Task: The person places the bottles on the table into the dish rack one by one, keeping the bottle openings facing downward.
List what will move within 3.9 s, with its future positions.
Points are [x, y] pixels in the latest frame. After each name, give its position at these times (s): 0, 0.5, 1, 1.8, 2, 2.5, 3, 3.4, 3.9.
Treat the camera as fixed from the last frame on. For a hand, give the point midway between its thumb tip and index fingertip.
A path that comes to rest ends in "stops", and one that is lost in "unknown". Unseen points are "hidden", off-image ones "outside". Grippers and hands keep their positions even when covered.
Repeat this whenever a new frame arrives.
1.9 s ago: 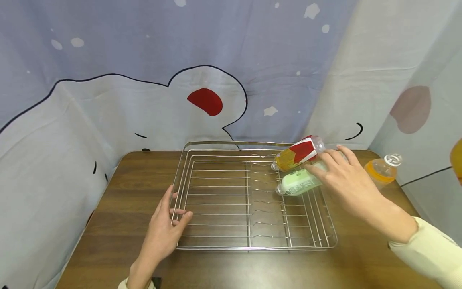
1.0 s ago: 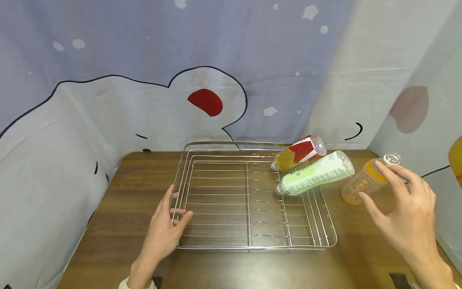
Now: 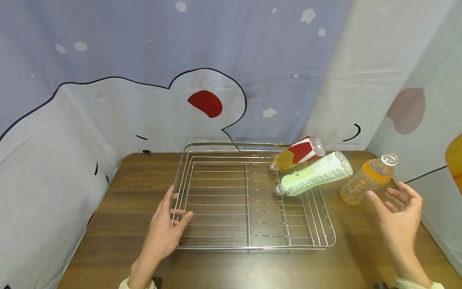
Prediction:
clear plastic bottle with orange label: [367, 180] [367, 180] [368, 179] [371, 181] [377, 184] [390, 190] [398, 190] [390, 189] [369, 192]
right hand: [379, 187] [361, 182] [351, 179] [351, 182] [356, 186] [365, 197] [380, 189] [380, 195] [377, 193]

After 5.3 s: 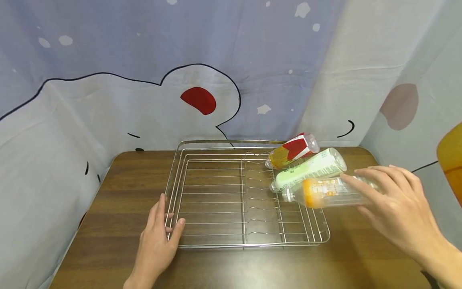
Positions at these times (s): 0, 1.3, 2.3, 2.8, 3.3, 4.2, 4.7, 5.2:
clear plastic bottle with orange label: [334, 193] [324, 201] [318, 204] [315, 205] stops
right hand: [346, 191] [336, 193] [327, 197] [321, 195] [319, 197] stops

